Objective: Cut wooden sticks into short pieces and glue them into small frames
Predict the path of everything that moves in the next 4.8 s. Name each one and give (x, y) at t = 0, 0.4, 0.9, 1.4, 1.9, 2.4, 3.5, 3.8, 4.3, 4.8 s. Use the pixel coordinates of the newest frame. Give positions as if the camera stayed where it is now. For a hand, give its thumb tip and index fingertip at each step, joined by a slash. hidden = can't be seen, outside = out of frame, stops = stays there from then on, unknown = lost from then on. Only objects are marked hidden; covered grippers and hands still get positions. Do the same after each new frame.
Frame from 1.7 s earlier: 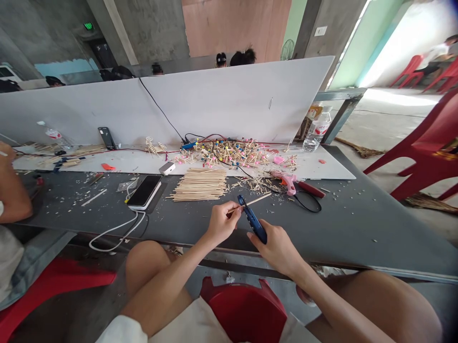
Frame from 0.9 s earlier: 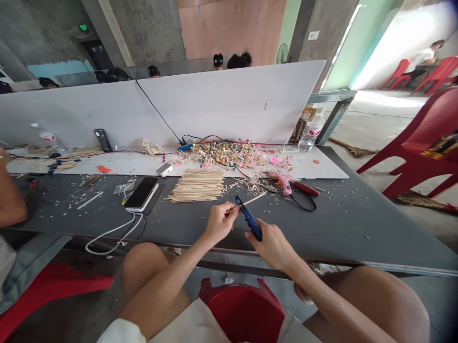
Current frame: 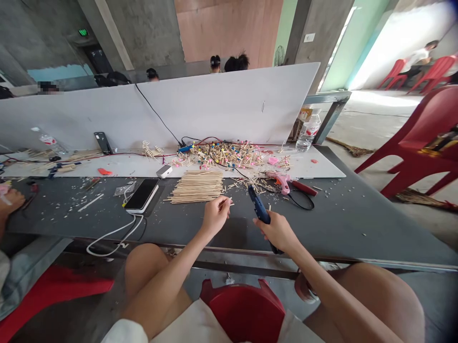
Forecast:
blue cutting pliers: (260, 210) (283, 199) (308, 191) (316, 194) (301, 197) (298, 197) (284, 198) (281, 198) (264, 200) (261, 203)
short wooden stick pieces: (229, 203) (229, 205) (234, 208) (235, 211) (234, 211) (235, 213) (237, 209) stops
left hand: (231, 200)/(233, 204) (227, 201)/(230, 201) (227, 207)/(232, 205) (234, 216)/(239, 210) (236, 224)/(242, 215) (236, 224)/(242, 210) (201, 199)/(204, 198) (213, 201)/(215, 203) (224, 206)/(227, 205) (229, 207)/(232, 211)
right hand: (257, 219)/(261, 224) (273, 205)/(278, 211) (295, 197)/(298, 203) (302, 197)/(306, 208) (291, 199)/(295, 211) (286, 201)/(291, 209) unknown

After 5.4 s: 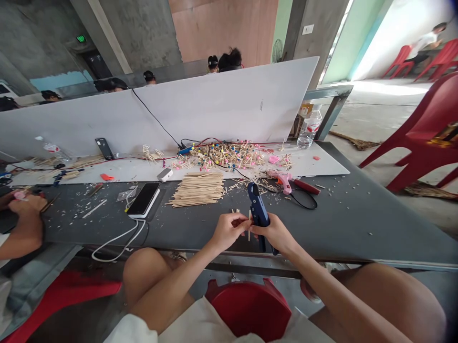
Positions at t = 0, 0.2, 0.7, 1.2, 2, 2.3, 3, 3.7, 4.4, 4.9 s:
blue cutting pliers: (259, 210) (263, 207) (264, 206) (277, 201) (263, 208) (254, 215) (256, 214) (252, 218) stops
thin wooden stick: (249, 225) (246, 226) (247, 233) (254, 222) (240, 210) stops
left hand: (252, 221)/(251, 227) (250, 222)/(248, 228) (251, 230)/(248, 236) (253, 227)/(248, 233) (242, 211)/(242, 217) (240, 207)/(240, 214) stops
right hand: (249, 226)/(252, 222) (251, 221)/(255, 218) (252, 222)/(256, 216) (261, 213)/(265, 208) (259, 220)/(260, 219) (255, 229)/(258, 231) (258, 227)/(260, 229) (254, 232)/(257, 234) stops

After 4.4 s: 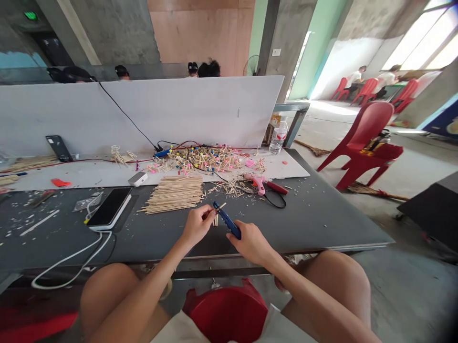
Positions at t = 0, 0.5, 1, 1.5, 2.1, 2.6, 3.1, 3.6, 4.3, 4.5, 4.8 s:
blue cutting pliers: (228, 222) (227, 222) (226, 221) (239, 209) (227, 215) (228, 217) (224, 218) (224, 220) (241, 207) (234, 215) (232, 219)
thin wooden stick: (218, 210) (216, 210) (215, 210) (211, 205) (209, 206) (209, 203) (213, 207) (214, 208) (211, 205) (215, 206) (218, 208)
left hand: (216, 211)/(216, 218) (217, 211)/(215, 218) (217, 210)/(213, 218) (213, 207)/(213, 211) (214, 207)/(212, 211) (213, 207)/(211, 210) (218, 209)/(213, 214) (217, 211)/(214, 216) (211, 205)/(214, 208) (215, 207)/(217, 211) (217, 210)/(219, 213)
right hand: (230, 234)/(235, 237) (229, 235)/(234, 237) (229, 234)/(234, 235) (237, 223)/(240, 225) (230, 230)/(235, 230) (226, 233)/(233, 233) (228, 234)/(233, 232) (225, 236)/(232, 235) (237, 220)/(241, 223) (232, 227)/(238, 229) (229, 233)/(234, 233)

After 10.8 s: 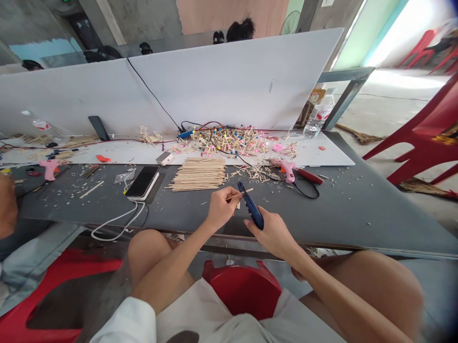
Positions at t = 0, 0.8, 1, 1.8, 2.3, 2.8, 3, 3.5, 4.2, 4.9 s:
right hand: (249, 220)/(250, 219) (251, 218)/(254, 221) (250, 218)/(254, 221) (249, 218)/(251, 220) (249, 215)/(253, 221) (248, 212)/(253, 222) (248, 213)/(251, 221) (249, 217)/(252, 223) (246, 224)/(248, 226) (242, 225)/(246, 229)

